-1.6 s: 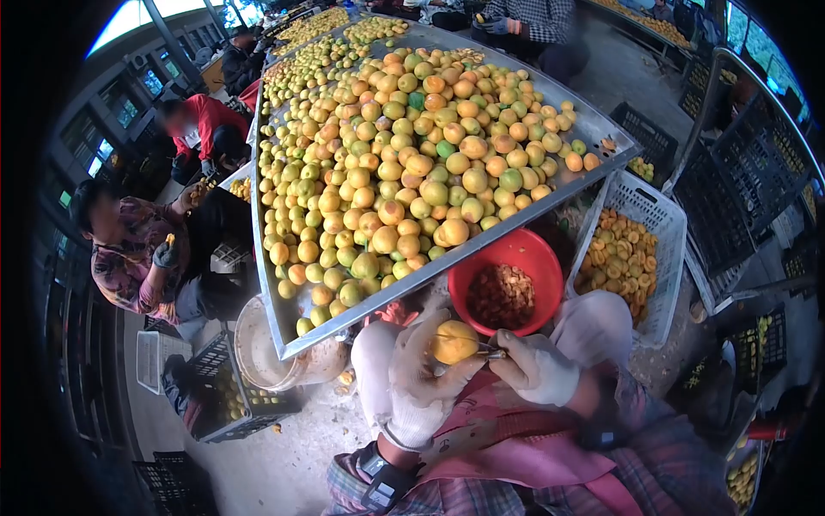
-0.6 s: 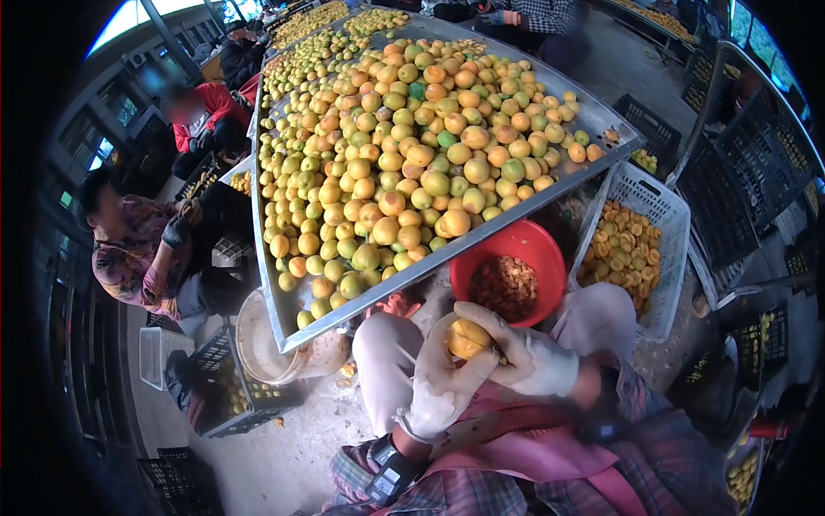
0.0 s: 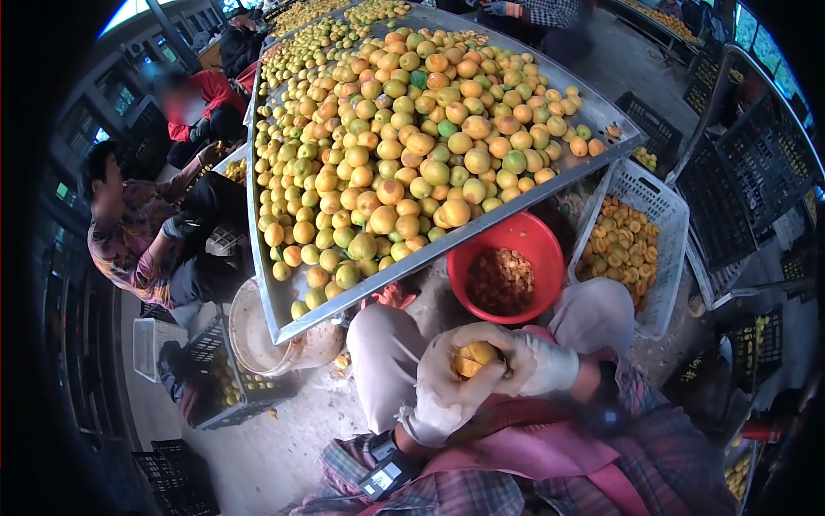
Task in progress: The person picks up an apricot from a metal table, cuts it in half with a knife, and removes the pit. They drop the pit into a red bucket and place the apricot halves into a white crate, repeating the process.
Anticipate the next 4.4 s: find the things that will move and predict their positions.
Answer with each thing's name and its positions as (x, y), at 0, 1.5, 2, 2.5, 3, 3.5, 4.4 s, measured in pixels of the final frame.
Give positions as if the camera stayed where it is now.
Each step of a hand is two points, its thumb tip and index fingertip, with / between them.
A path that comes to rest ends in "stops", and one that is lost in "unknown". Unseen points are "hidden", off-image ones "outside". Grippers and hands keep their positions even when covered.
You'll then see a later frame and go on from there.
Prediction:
red-handled curved knife: (504, 366) hidden (490, 342) (500, 353) (507, 380) (515, 395) (516, 361)
yellow-orange apricot: (474, 359) (474, 325) (470, 324) (473, 337) (480, 373) (489, 390) (487, 345)
left hand: (497, 363)/(493, 345) (455, 317)/(493, 320) (449, 317)/(481, 314) (495, 339)/(493, 331) (503, 379)/(501, 361) (516, 399)/(509, 377) (498, 352)/(477, 324)
right hand: (485, 383)/(457, 337) (483, 350)/(482, 296) (477, 354)/(478, 301) (481, 360)/(471, 311) (485, 379)/(478, 353) (501, 417)/(474, 377) (508, 378)/(482, 314)

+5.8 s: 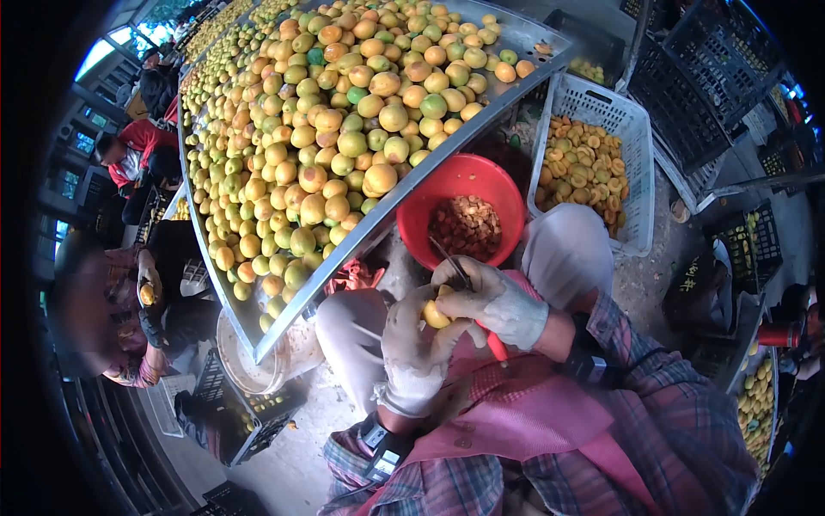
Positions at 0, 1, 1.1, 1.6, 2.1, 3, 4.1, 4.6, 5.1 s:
red-handled curved knife: (477, 307) (472, 308) (472, 309) (484, 312) (483, 331) (566, 256) (491, 234) (491, 267) (464, 250)
yellow-orange apricot: (438, 310) (435, 321) (432, 321) (398, 303) (427, 296) hidden (432, 316) (435, 326) (436, 322)
apricot half: hidden hidden hidden (447, 301) (456, 321) (542, 230) hidden hidden hidden
left hand: (466, 324)/(432, 292) (462, 324)/(424, 303) (458, 326)/(422, 306) (375, 298)/(399, 284) (405, 295)/(416, 265) (470, 280)/(465, 257) (465, 319)/(450, 300) (470, 330)/(455, 306) (460, 329)/(464, 309)
right hand: (440, 309)/(436, 289) (448, 312)/(426, 280) (447, 310)/(426, 279) (459, 293)/(435, 272) (452, 308)/(441, 296) (561, 207)/(537, 199) (455, 237)/(429, 251) (444, 308)/(442, 307) (427, 276)/(436, 307)

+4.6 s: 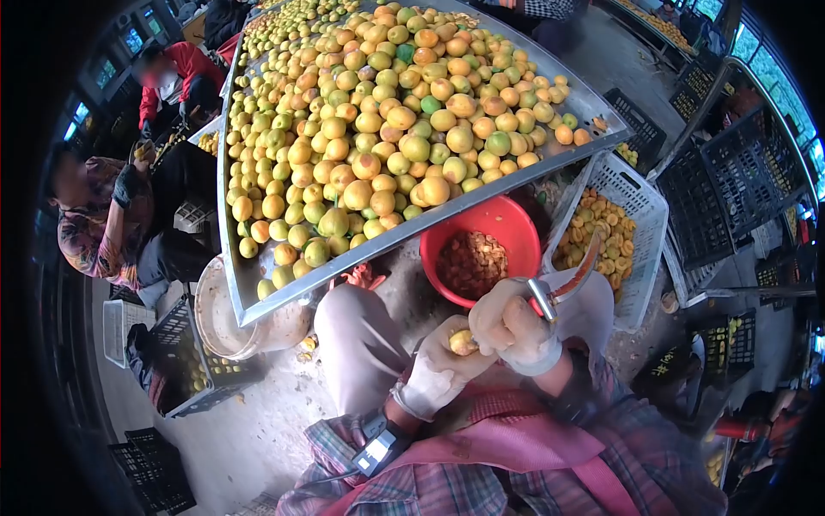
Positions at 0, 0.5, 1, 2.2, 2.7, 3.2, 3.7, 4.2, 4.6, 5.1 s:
red-handled curved knife: (543, 301) (533, 279) (534, 283) (551, 295) (510, 332) (464, 371) (532, 275) (470, 297) (481, 297) (504, 295)
yellow-orange apricot: (463, 342) (465, 339) (475, 356) (471, 354) (474, 377) (458, 349) (439, 319) (451, 319) (461, 317) (503, 329)
left hand: (496, 353)/(485, 329) (488, 350)/(493, 334) (464, 320)/(480, 343) (452, 318)/(484, 342) (461, 338)/(482, 348) (472, 373)/(478, 361) (419, 317)/(446, 295) (470, 340)/(436, 273) (476, 338)/(444, 276) (521, 354)/(499, 288)
right hand: (491, 326)/(487, 325) (497, 292)/(489, 323) (492, 288)/(486, 304) (528, 277)/(513, 316) (457, 358)/(457, 354) (428, 382)/(460, 371) (505, 271)/(489, 285) (456, 314)/(441, 304) (461, 314)/(445, 316) (480, 338)/(464, 331)

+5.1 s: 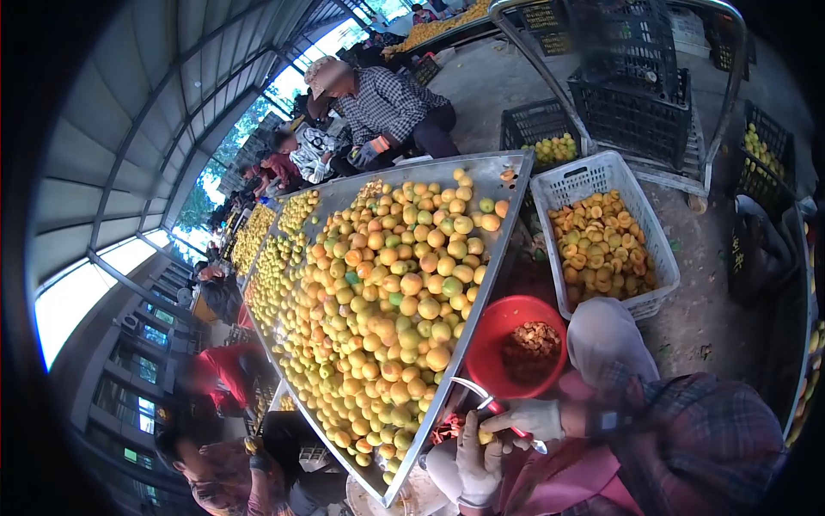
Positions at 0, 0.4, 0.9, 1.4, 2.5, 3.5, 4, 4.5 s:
red-handled curved knife: (492, 406) (500, 388) (505, 386) (512, 413) (497, 401) (495, 484) (505, 379) (478, 420)
yellow-orange apricot: (486, 435) (468, 432) (493, 438) (501, 448) (499, 442) (479, 442) (468, 442) (461, 438)
left hand: (505, 442)/(472, 413) (456, 443)/(465, 422) (512, 437)/(499, 425) (524, 446)/(516, 431) (520, 446)/(523, 439) (497, 446)/(498, 432) (461, 444)/(470, 424) (468, 443)/(454, 423)
right hand: (490, 442)/(482, 442) (485, 395)/(485, 404) (475, 393)/(495, 413) (489, 440)/(480, 438) (474, 430)/(473, 432) (479, 494)/(486, 483) (476, 387)/(478, 398) (466, 434)/(471, 425)

